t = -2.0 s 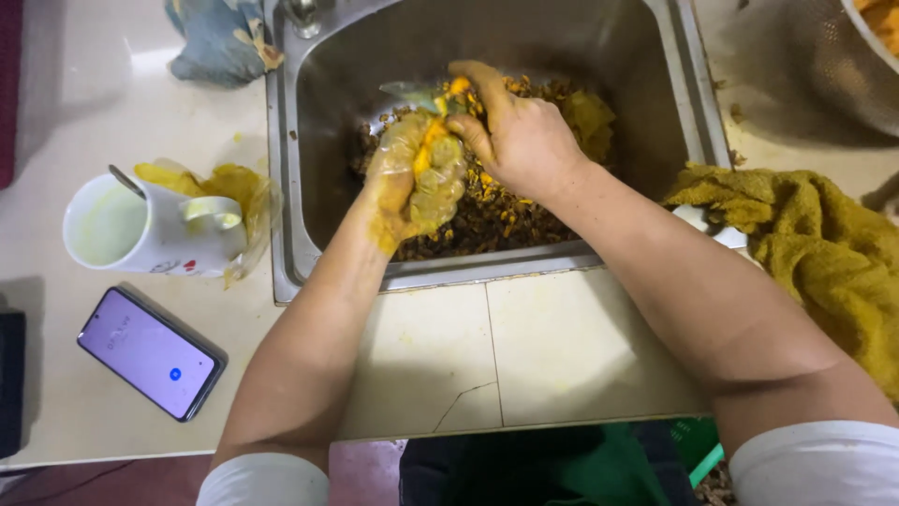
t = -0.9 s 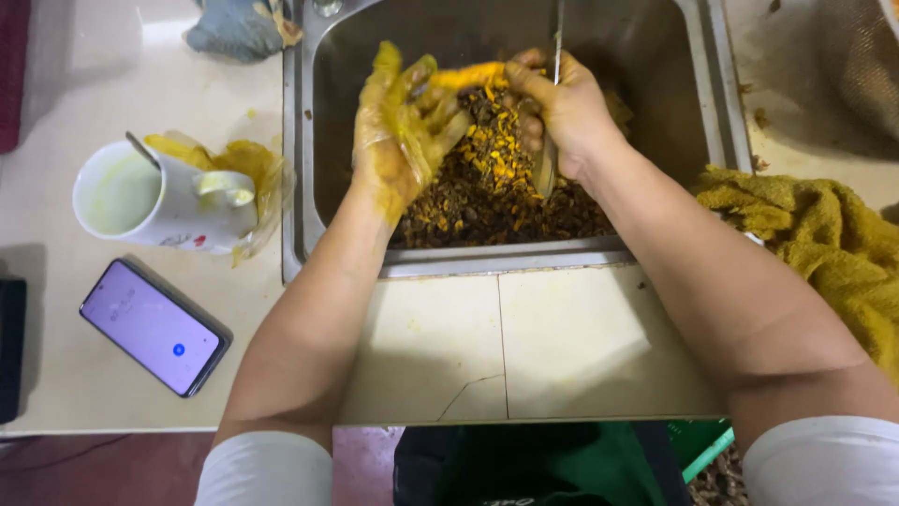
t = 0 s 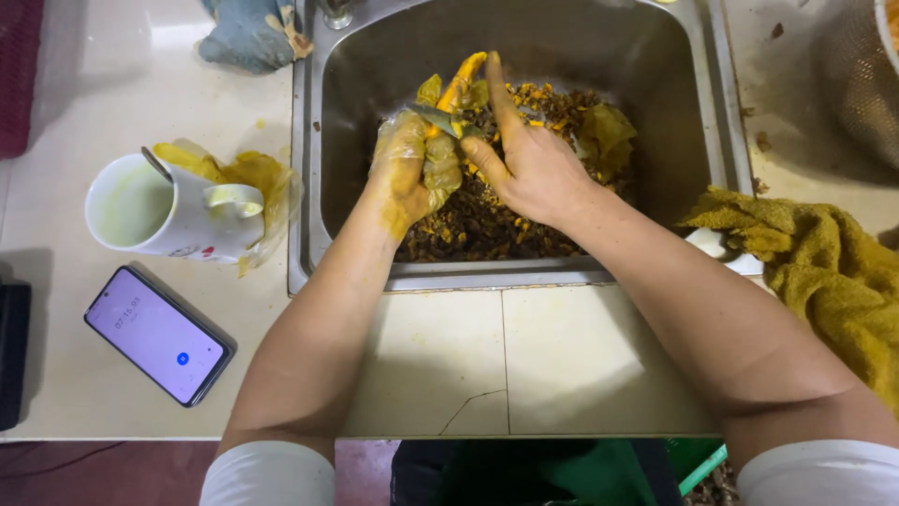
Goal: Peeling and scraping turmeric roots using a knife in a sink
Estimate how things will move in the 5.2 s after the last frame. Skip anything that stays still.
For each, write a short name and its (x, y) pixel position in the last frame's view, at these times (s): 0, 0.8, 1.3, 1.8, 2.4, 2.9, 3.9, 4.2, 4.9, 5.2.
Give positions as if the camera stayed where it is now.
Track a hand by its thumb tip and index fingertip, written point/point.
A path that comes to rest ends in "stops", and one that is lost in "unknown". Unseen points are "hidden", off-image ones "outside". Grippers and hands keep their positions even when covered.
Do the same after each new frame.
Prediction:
small kitchen knife: (466, 132) (475, 121) (545, 42) (518, 83) (521, 77) (485, 116) (485, 108) (510, 69) (509, 77) (501, 86)
slender peeled turmeric root: (454, 93) (469, 103) (509, 121) (506, 137) (510, 132) (484, 104) (482, 78) (497, 107) (506, 82) (500, 86)
left hand: (443, 107)/(437, 112) (456, 115)/(442, 138) (492, 120)/(508, 107) (495, 137)/(509, 131) (508, 150)/(518, 117) (472, 141)/(472, 138) (465, 97)/(481, 86) (501, 103)/(505, 116) (496, 118)/(498, 81) (488, 113)/(487, 78)
right hand: (467, 141)/(496, 55) (474, 127)/(494, 47) (554, 46)/(546, 27) (521, 74)/(541, 25) (521, 74)/(549, 15) (484, 117)/(514, 38) (484, 112)/(520, 35) (512, 78)/(528, 17) (515, 82)/(536, 27) (503, 89)/(554, 13)

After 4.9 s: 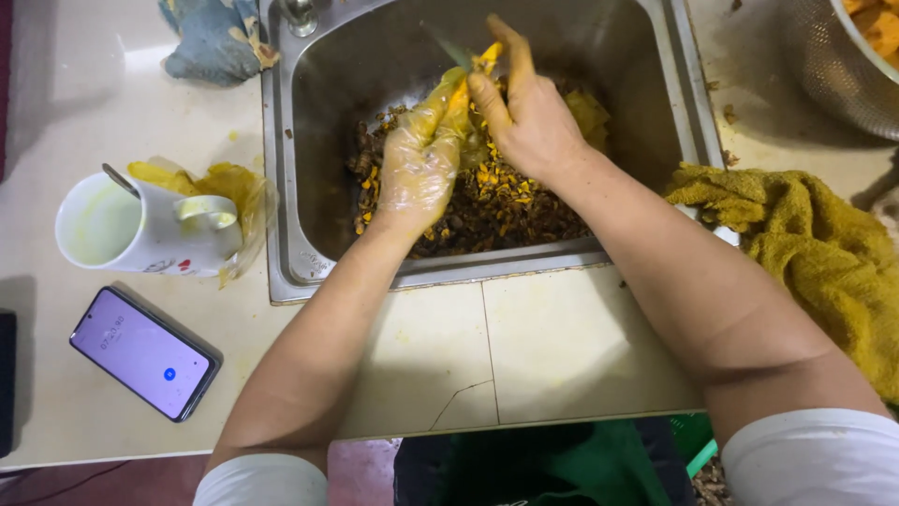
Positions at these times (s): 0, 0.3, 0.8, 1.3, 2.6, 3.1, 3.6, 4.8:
small kitchen knife: (471, 70) (464, 80) (537, 111) (494, 50) hidden hidden (477, 154) (499, 119)
slender peeled turmeric root: (471, 76) (465, 80) (480, 92) (448, 78) (772, 29) hidden hidden hidden
left hand: (463, 112)/(462, 76) (455, 107)/(452, 74) (463, 126)/(462, 77) (442, 118)/(434, 99) outside/(702, 64) (470, 66)/(531, 30) (420, 142)/(423, 164) (378, 160)/(372, 141)
right hand: (475, 74)/(494, 19) (464, 82)/(510, 4) (527, 45)/(510, 82) (503, 47)/(516, 45) (487, 162)/(497, 141) (494, 156)/(506, 53) (479, 178)/(490, 76) (505, 141)/(505, 76)

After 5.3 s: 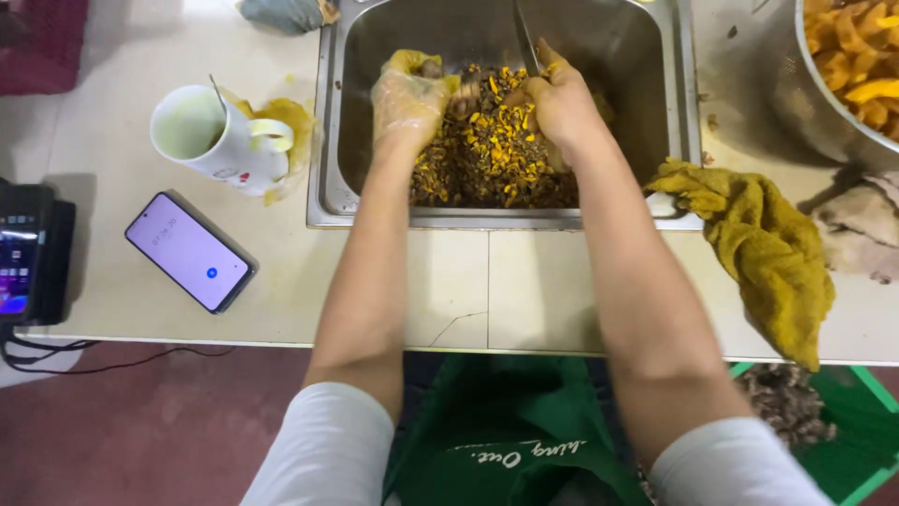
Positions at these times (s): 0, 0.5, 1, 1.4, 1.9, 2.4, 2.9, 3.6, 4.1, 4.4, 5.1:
small kitchen knife: (534, 73) (509, 83) (481, 95) (482, 96) (485, 98) (528, 69) (489, 101) (487, 91) (498, 71) (490, 91) (533, 102)
knobby brown turmeric root: (461, 90) (477, 76) (477, 74) (477, 82) (484, 81) (502, 122) (436, 70) (472, 86) (480, 95) (481, 87) (508, 81)
left hand: (454, 86)/(438, 68) (451, 43)/(445, 51) (454, 73)/(460, 84) (465, 76)/(464, 93) (463, 87)/(469, 86) (505, 105)/(513, 121) (431, 39)/(436, 48) (456, 66)/(468, 71) (473, 73)/(482, 88) (464, 82)/(472, 91) (522, 98)/(510, 79)
right hand: (531, 84)/(542, 41) (503, 89)/(533, 53) (481, 107)/(505, 43) (483, 105)/(502, 50) (486, 104)/(504, 58) (534, 74)/(538, 50) (488, 96)/(496, 57) (483, 99)/(515, 40) (499, 87)/(513, 41) (487, 98)/(507, 44) (532, 70)/(525, 90)

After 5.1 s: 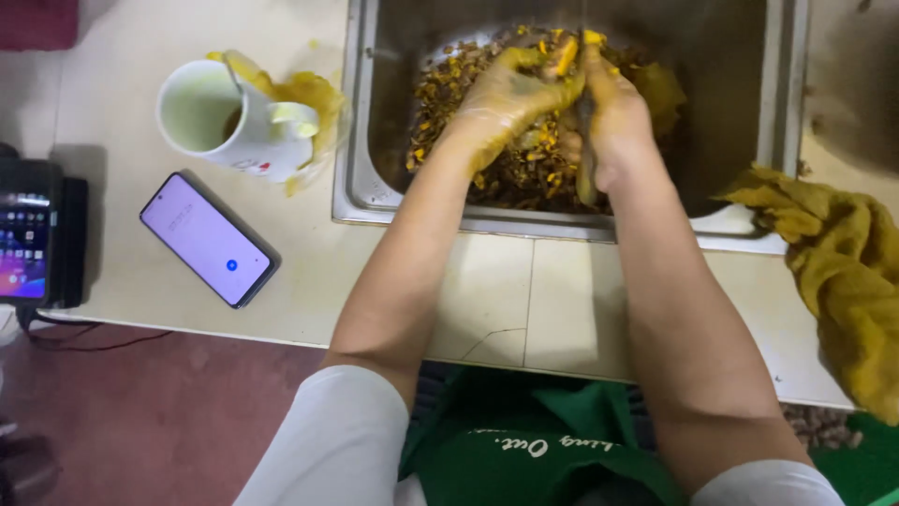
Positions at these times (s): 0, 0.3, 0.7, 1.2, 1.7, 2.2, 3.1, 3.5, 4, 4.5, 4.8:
small kitchen knife: (584, 91) (572, 104) (544, 69) (508, 100) (534, 68) (593, 137) (552, 56) (592, 113) (505, 92) (510, 89) (538, 63)
knobby brown turmeric root: (558, 65) (521, 34) (523, 51) (495, 60) (507, 68) (573, 95) (554, 57) (580, 99) (473, 50) (493, 58) (513, 93)
left hand: (573, 88)/(558, 60) (544, 42)/(540, 55) (521, 27)/(532, 27) (455, 24)/(466, 37) (450, 11)/(501, 36) (549, 45)/(562, 119) (525, 38)/(525, 106) (563, 49)/(553, 124) (460, 10)/(472, 23) (476, 35)/(495, 35) (514, 60)/(522, 68)
right hand: (588, 54)/(575, 75) (572, 55)/(567, 72) (544, 74)/(568, 24) (509, 111)/(541, 38) (534, 74)/(561, 34) (600, 40)/(578, 82) (553, 67)/(562, 32) (599, 47)/(574, 104) (510, 98)/(533, 36) (515, 97)/(534, 34) (547, 73)/(556, 30)

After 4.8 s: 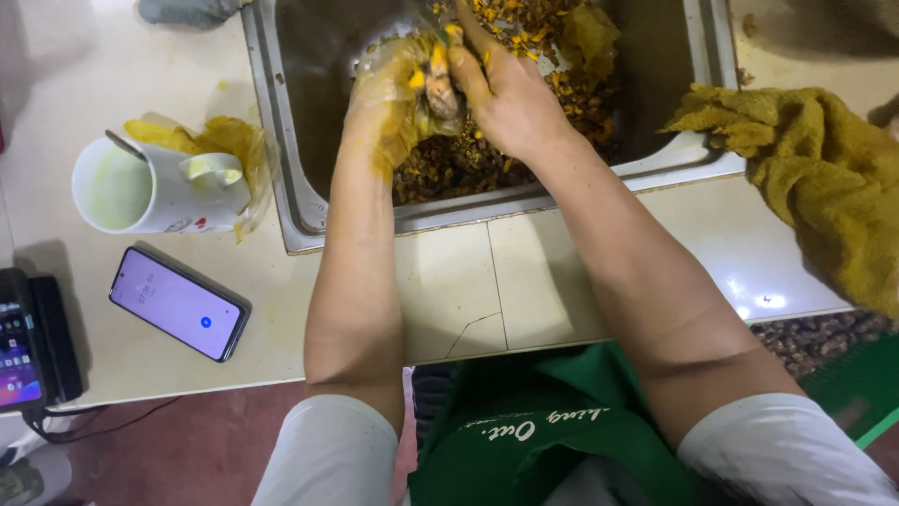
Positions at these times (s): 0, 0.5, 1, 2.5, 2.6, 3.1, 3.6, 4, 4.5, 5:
small kitchen knife: (449, 42) (459, 19) (517, 85) (429, 82) (433, 70) (434, 77) (452, 53) (511, 89) (423, 76) (466, 38)
knobby brown turmeric root: (438, 77) (428, 56) (465, 69) (407, 58) (414, 52) (415, 58) (423, 62) (456, 91) (392, 46) (420, 57)
left hand: (428, 44)/(439, 49) (422, 5)/(427, 29) (455, 35)/(472, 42) (393, 18)/(398, 9) (384, 51)/(405, 35) (402, 14)/(411, 36) (402, 29)/(409, 52) (455, 42)/(451, 89) (375, 18)/(397, 18) (413, 23)/(430, 76)
right hand: (458, 51)/(461, 1) (467, 24)/outside (503, 6)/(482, 15) (432, 84)/(449, 129) (437, 78)/(468, 109) (437, 84)/(480, 116) (449, 62)/(474, 76) (488, 22)/(467, 55) (429, 79)/(448, 127) (455, 41)/(490, 69)

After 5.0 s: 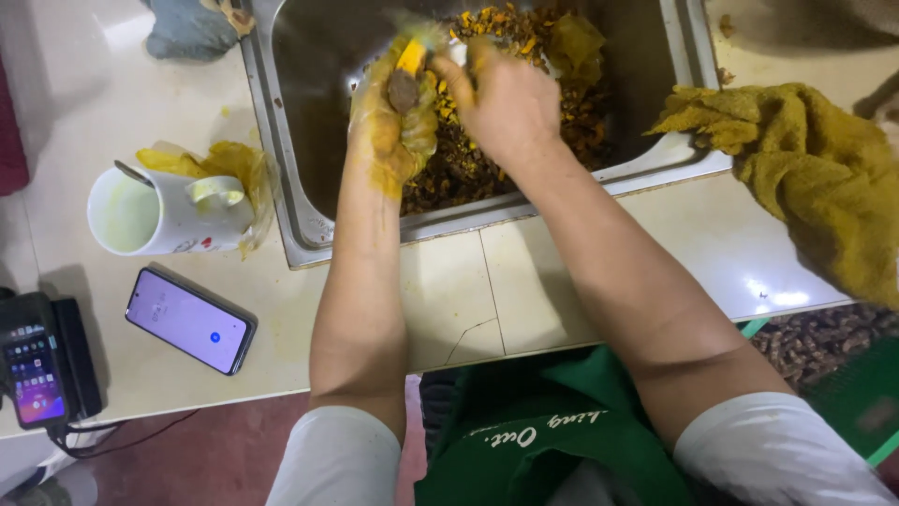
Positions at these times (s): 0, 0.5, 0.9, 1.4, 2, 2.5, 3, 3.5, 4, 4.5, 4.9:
small kitchen knife: (449, 53) (422, 68) (424, 72) (451, 57) (445, 59) (439, 59) (424, 79) (447, 50) (440, 57) (441, 53) (409, 96)
knobby brown turmeric root: (406, 74) (388, 52) (412, 38) (424, 57) (416, 57) (421, 51) (391, 66) (413, 67) (409, 69) (380, 63) (384, 56)
left hand: (398, 42)/(416, 91) (372, 32)/(387, 47) (352, 12)/(411, 28) (379, 28)/(415, 52) (385, 18)/(415, 69) (392, 34)/(416, 81) (313, 18)/(375, 53) (365, 25)/(400, 51) (360, 25)/(403, 60) (323, 12)/(380, 42) (345, 21)/(366, 38)
right hand: (438, 57)/(475, 81) (424, 77)/(431, 82) (425, 83)/(462, 118) (449, 61)/(482, 79) (444, 66)/(478, 100) (436, 65)/(466, 103) (424, 81)/(436, 112) (446, 58)/(476, 92) (437, 66)/(479, 102) (441, 57)/(481, 99) (412, 100)/(451, 135)

